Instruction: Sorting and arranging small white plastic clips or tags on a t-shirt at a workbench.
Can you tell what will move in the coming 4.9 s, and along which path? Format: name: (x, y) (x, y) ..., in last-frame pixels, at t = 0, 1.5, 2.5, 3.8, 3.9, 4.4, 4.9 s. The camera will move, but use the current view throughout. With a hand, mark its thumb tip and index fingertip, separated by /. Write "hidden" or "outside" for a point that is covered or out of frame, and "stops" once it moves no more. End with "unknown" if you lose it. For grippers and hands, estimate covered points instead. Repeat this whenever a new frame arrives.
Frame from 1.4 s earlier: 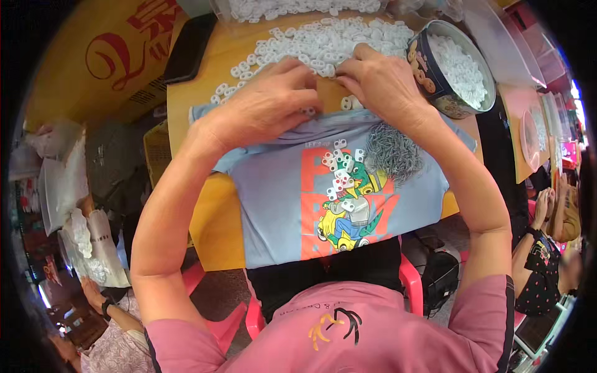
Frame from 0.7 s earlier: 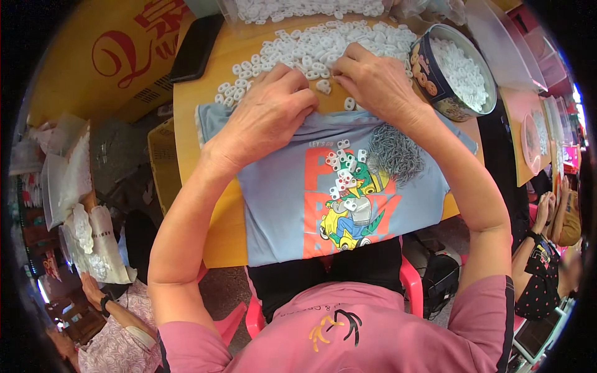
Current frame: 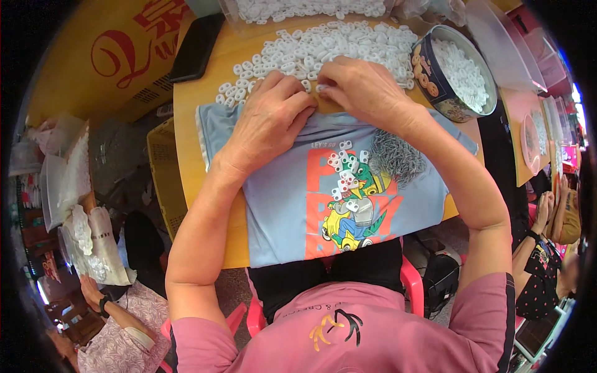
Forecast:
white plastic two-hole clip: hidden (347, 83) (335, 117) (327, 184) stops
left hand: (307, 111)/(307, 105) (310, 110)/(312, 103) (308, 109)/(311, 103) (308, 114)/(310, 106) (309, 114)/(312, 105) (312, 117)/(314, 108) (308, 123)/(315, 110)
right hand: (324, 89)/(327, 80) (349, 81)/(347, 74) (344, 101)/(348, 95) (302, 71)/(295, 62) (294, 73)/(281, 61) (298, 70)/(293, 63) (291, 72)/(292, 64)

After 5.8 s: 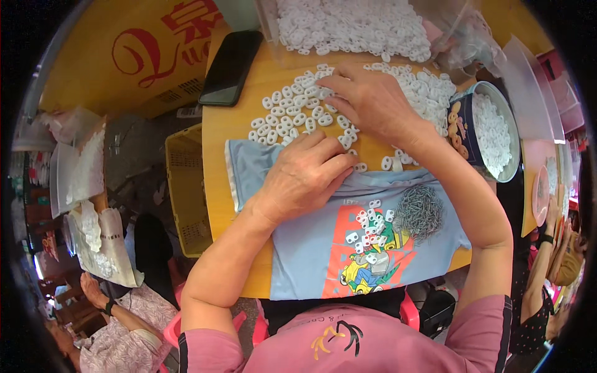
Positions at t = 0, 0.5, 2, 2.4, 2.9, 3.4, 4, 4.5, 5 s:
white plastic two-hole clip: hidden hidden (313, 73) (313, 72) (356, 191) (349, 218) stops
white plastic two-hole clip: hidden hidden hidden hidden hidden hidden (326, 73) (318, 77) (347, 204)
left hand: (342, 170)/(353, 158) (348, 171)/(347, 166) (351, 169)/(347, 164) (351, 168)/(349, 162) (349, 166)/(348, 162) (349, 165)/(348, 161) (351, 164)/(351, 159) (351, 164)/(352, 159) (344, 155)/(346, 148)
right hand: (332, 98)/(327, 88) (334, 100)/(326, 91) (319, 70)/(321, 62) (313, 71)/(315, 63) (367, 183)/(360, 176) (324, 60)/(336, 56) (327, 69)/(332, 61) (317, 76)/(321, 67) (358, 166)/(356, 157)

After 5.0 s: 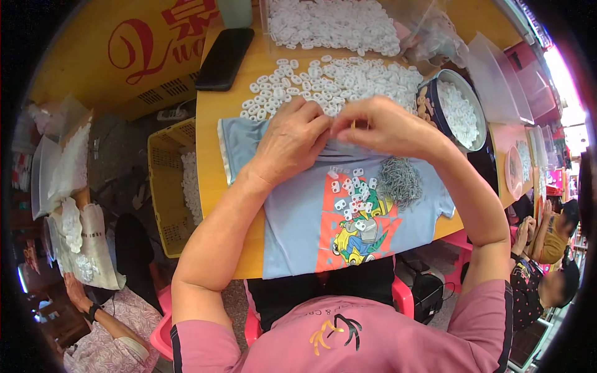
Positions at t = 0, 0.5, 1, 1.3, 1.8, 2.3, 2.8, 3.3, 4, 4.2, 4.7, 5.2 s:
white plastic two-hole clip: hidden (322, 81) (339, 119) hidden hidden hidden hidden hidden hidden hidden hidden hidden
white plastic two-hole clip: hidden hidden hidden hidden hidden hidden hidden hidden hidden hidden (331, 67) (346, 136)
right hand: (341, 139)/(338, 134) (327, 83)/(331, 76) (350, 125)/(345, 118) (333, 94)/(332, 88) (338, 68)/(335, 60) (316, 71)/(311, 63) (340, 89)/(337, 83) (339, 84)/(335, 75) (333, 87)/(333, 78) (331, 86)/(334, 78) (336, 70)/(338, 65) (356, 137)/(350, 130)

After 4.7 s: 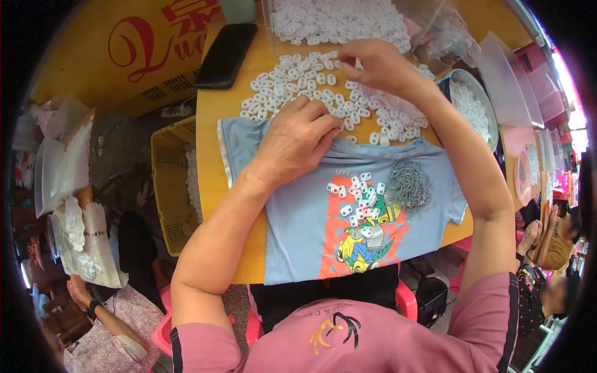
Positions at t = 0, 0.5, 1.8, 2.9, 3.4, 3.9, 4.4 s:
white plastic two-hole clip: (338, 63) (353, 137) hidden hidden hidden hidden hidden
white plastic two-hole clip: hidden hidden hidden (342, 94) (360, 156) (357, 179) (357, 179)
right hand: (342, 66)/(345, 61) (363, 138)/(357, 131) (348, 93)/(346, 87) (347, 94)/(347, 87) (374, 145)/(369, 141) (354, 88)/(354, 78) (362, 103)/(362, 98)

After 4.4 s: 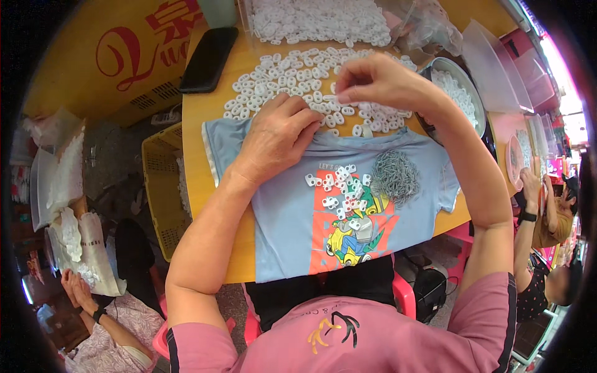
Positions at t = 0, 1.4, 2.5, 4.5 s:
right hand: (343, 97)/(343, 93) (336, 96)/(335, 91) (342, 83)/(335, 73) (377, 120)/(372, 108)

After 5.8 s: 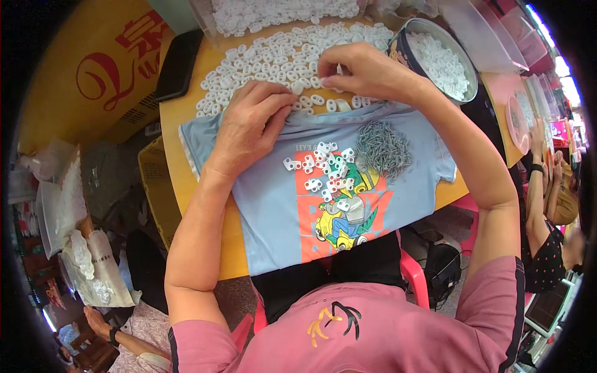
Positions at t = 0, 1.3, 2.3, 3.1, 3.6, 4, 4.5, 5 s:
white plastic two-hole clip: hidden hidden (330, 83) (325, 146) (334, 128) stops
white plastic two-hole clip: hidden hidden hidden hidden hidden hidden (324, 66) (315, 133)
right hand: (329, 83)/(324, 74) (346, 82)/(343, 70) (329, 80)/(334, 76) (326, 147)/(330, 145) (322, 125)/(318, 114) (339, 73)/(337, 66) (330, 62)/(331, 55) (324, 70)/(325, 64)

